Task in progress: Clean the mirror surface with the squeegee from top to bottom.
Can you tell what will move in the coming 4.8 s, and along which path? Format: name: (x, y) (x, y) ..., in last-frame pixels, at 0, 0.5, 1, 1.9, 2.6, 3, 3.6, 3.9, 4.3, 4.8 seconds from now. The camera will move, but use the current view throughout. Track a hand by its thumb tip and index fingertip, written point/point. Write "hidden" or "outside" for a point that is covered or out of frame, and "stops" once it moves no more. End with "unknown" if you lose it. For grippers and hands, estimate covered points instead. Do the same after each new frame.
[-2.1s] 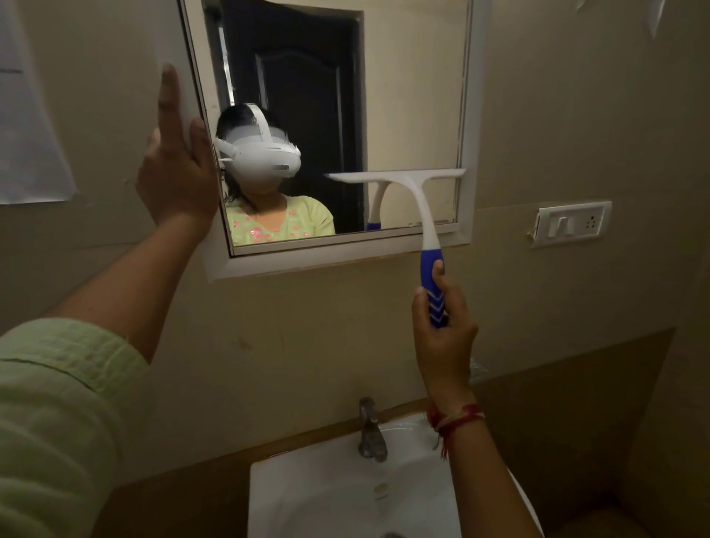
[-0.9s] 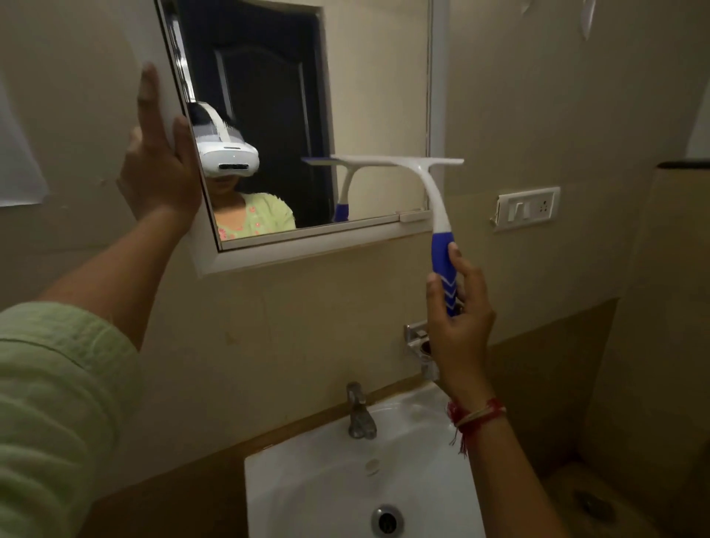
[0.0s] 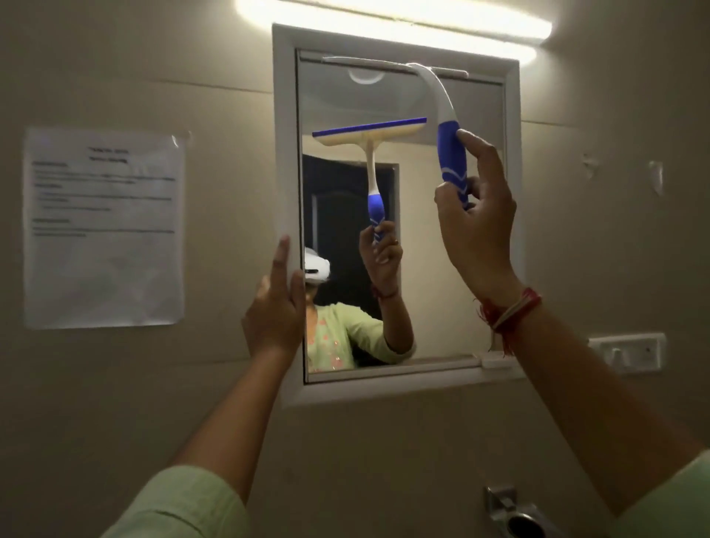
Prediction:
white squeegee with blue handle: (447, 120) (401, 115) (391, 110) (388, 111) (380, 123) (381, 141) (382, 174) (383, 198) (385, 232) (388, 287)
right hand: (441, 179)/(465, 141) (391, 166)/(411, 129) (381, 158)/(403, 119) (373, 156)/(398, 117) (363, 170)/(388, 133) (366, 190)/(390, 150) (364, 227)/(390, 186) (364, 252)/(392, 212) (366, 290)/(391, 250) (374, 347)/(395, 306)

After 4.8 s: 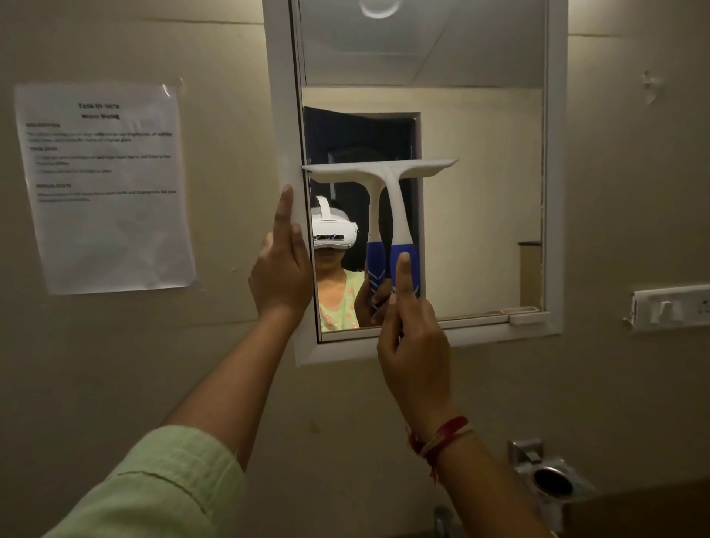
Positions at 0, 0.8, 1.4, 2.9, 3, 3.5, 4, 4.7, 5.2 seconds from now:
white squeegee with blue handle: (402, 236) (410, 323) (414, 376) (463, 229) (481, 163) (510, 22) (485, 12) (485, 29) (482, 86)
right hand: (387, 304)/(411, 258) (400, 392)/(417, 344) (408, 450)/(426, 400) (474, 299)/(489, 250) (490, 232)/(509, 184) (512, 83)/(528, 39) (478, 72)/(494, 31) (469, 91)/(500, 29) (463, 148)/(496, 91)

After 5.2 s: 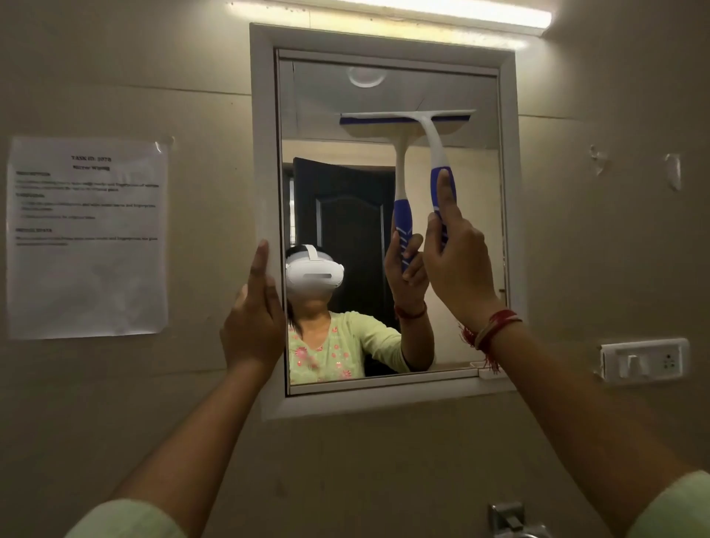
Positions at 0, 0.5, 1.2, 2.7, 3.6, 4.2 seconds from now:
white squeegee with blue handle: (439, 163) (441, 208) (450, 280) (458, 448) (485, 352) (477, 135)
right hand: (425, 214)/(453, 168) (427, 261)/(454, 214) (439, 341)/(462, 295) (448, 527)/(455, 483) (485, 418)/(501, 372) (471, 188)/(494, 150)

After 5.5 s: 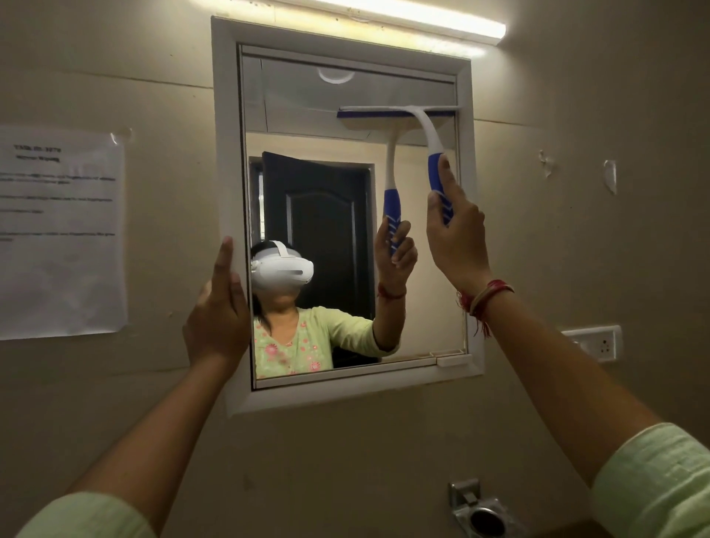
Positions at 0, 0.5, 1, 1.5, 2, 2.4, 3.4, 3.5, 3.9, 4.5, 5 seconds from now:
white squeegee with blue handle: (436, 151) (440, 194) (443, 255) (449, 318) (445, 363) (451, 400) (453, 434) (453, 430) (448, 403) (458, 454) (439, 517)
left hand: (236, 275)/(227, 238) (236, 273)/(227, 237) (234, 273)/(226, 237) (237, 273)/(228, 236) (233, 274)/(221, 241) (231, 274)/(218, 241) (229, 274)/(216, 241) (231, 274)/(218, 241) (231, 274)/(222, 240) (234, 275)/(224, 242) (212, 408)/(206, 370)
right hand: (429, 190)/(451, 152) (434, 237)/(457, 198) (437, 304)/(456, 262) (440, 380)/(458, 337) (435, 424)/(454, 381) (444, 461)/(461, 417) (448, 502)/(464, 447) (453, 500)/(469, 446) (450, 479)/(466, 423) outside/(474, 487) outside/(473, 537)

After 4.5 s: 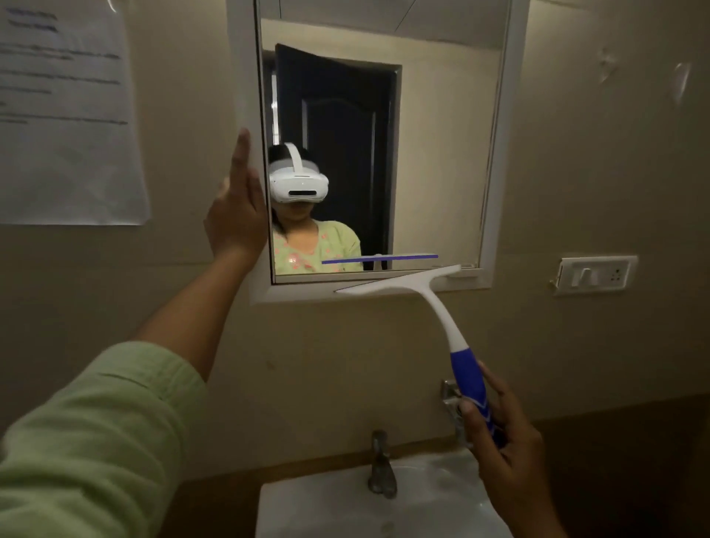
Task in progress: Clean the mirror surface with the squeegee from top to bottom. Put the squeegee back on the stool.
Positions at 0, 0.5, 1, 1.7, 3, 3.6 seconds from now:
white squeegee with blue handle: (457, 344) (433, 391) (366, 520) outside outside outside
left hand: (252, 170)/(240, 133) (236, 291)/(229, 258) outside outside outside outside
right hand: (460, 409)/(467, 368) (479, 449)/(460, 406) outside/(396, 512) outside outside outside

